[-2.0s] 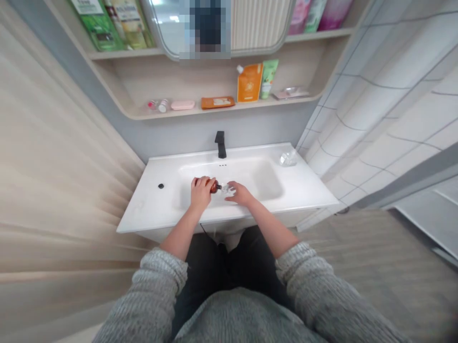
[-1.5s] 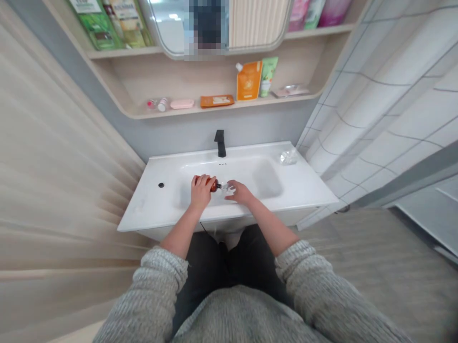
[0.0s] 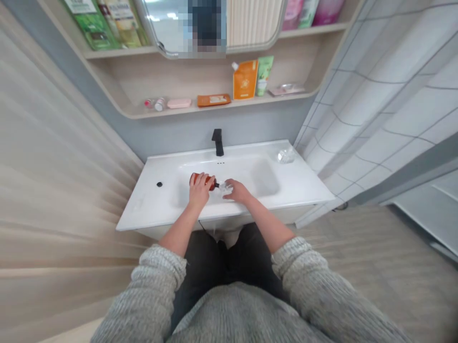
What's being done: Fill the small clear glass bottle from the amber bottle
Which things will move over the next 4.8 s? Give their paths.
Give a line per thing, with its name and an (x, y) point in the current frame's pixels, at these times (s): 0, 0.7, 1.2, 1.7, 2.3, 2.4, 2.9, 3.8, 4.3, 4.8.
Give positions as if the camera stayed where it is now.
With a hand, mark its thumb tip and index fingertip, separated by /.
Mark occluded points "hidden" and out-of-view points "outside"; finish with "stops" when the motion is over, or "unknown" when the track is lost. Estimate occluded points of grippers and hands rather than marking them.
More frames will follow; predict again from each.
amber bottle: (204, 181) (204, 181) (204, 181) (204, 180) (204, 180) (204, 179) (205, 177) (207, 172) (210, 170) (213, 166)
left hand: (206, 188)/(215, 177) (206, 187)/(215, 177) (207, 186)/(215, 177) (206, 186)/(214, 177) (207, 186)/(215, 177) (207, 186)/(215, 177) (208, 183)/(216, 174) (210, 179)/(219, 173) (213, 177)/(222, 173) (216, 176)/(225, 171)

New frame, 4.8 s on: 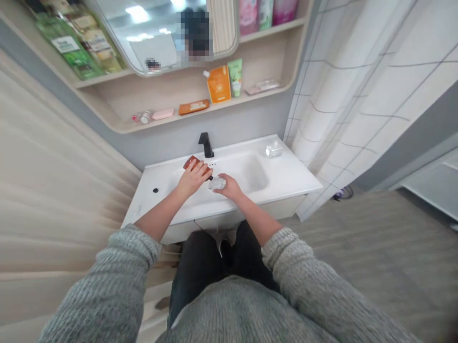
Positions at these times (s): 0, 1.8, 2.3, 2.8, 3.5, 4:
amber bottle: (198, 168) (140, 195) stops
small clear glass bottle: (218, 183) (218, 184) (219, 184) (217, 186) (215, 225) (212, 235)
white pump top: (138, 210) hidden (133, 212) (120, 220) (184, 223) (196, 235)
left hand: (204, 177)/(212, 171) (151, 196)/(138, 193) (141, 213)/(132, 211) (127, 221)/(125, 220) (187, 220)/(189, 221) (205, 231)/(197, 235)
right hand: (213, 191)/(217, 177) (215, 191)/(221, 178) (215, 191)/(221, 179) (215, 194)/(220, 180) (213, 236)/(217, 215) (206, 250)/(209, 226)

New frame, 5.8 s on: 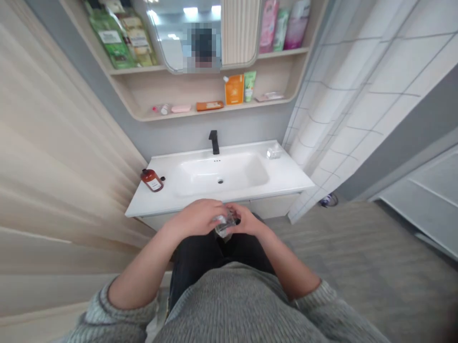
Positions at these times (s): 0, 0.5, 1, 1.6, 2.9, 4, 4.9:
amber bottle: (152, 180) (152, 180) (152, 180) (152, 180) hidden (218, 180) (217, 180)
small clear glass bottle: (226, 224) (232, 231) (273, 175) (281, 157) stops
small black bottle cap: (162, 178) (162, 178) (162, 178) (162, 178) (162, 178) (162, 178) (202, 171)
white pump top: (221, 219) (226, 223) (278, 174) (288, 157) stops
left hand: (220, 222)/(226, 220) (229, 227)/(232, 224) (196, 193)/(192, 191) (197, 193)/(192, 195) unknown
right hand: (224, 234)/(222, 210) (236, 237)/(225, 216) (265, 176)/(279, 173) (277, 158)/(289, 156) (229, 187)/(231, 186) (214, 188)/(217, 175) (214, 189)/(216, 176)

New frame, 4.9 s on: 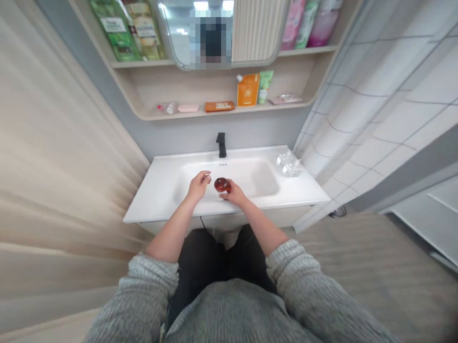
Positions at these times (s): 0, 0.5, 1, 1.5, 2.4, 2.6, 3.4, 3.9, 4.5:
amber bottle: (223, 187) (224, 184) (223, 186) (222, 187) (222, 187) (223, 188) (225, 184) (274, 173) (302, 173)
small black bottle cap: (208, 177) (216, 178) (212, 179) (214, 179) (216, 181) (217, 182) (222, 179) (284, 164) (309, 164)
left hand: (208, 176)/(207, 174) (216, 179)/(216, 175) (220, 179)/(215, 180) (218, 181)/(218, 181) (218, 183)/(216, 183) (218, 185)/(217, 185) (210, 189)/(207, 181) (211, 194)/(209, 195) (212, 195)/(209, 197)
right hand: (219, 196)/(221, 182) (219, 194)/(222, 181) (218, 196)/(221, 181) (218, 197)/(220, 181) (219, 197)/(221, 182) (218, 198)/(221, 182) (220, 193)/(224, 181) (265, 175)/(275, 172) (297, 175)/(314, 174)

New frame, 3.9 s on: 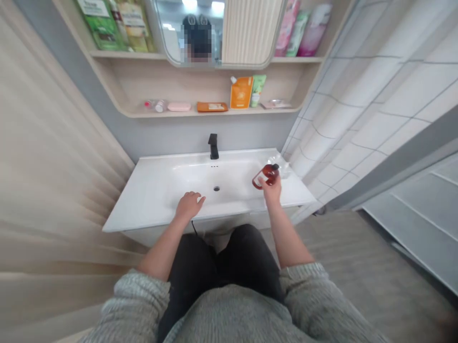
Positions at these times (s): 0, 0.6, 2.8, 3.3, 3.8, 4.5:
amber bottle: (266, 175) (291, 175) (278, 179) (215, 190) (209, 193) (208, 193)
small black bottle cap: (276, 167) (297, 168) (286, 169) (211, 188) (198, 193) (196, 194)
right hand: (257, 178)/(267, 175) (287, 178)/(302, 176) (267, 180)/(279, 177) (216, 200)/(214, 185) (214, 199)/(207, 188) (212, 200)/(205, 187)

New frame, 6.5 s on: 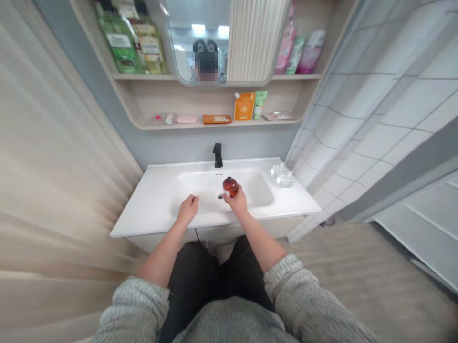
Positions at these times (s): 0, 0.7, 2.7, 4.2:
amber bottle: (230, 188) (278, 187) (297, 185) (295, 187)
left hand: (198, 196)/(197, 204) (197, 197)/(196, 203) (157, 201)/(153, 201) (155, 201)/(152, 198)
right hand: (223, 195)/(232, 185) (268, 190)/(279, 186) (289, 187)/(311, 184) (282, 171)/(284, 169)

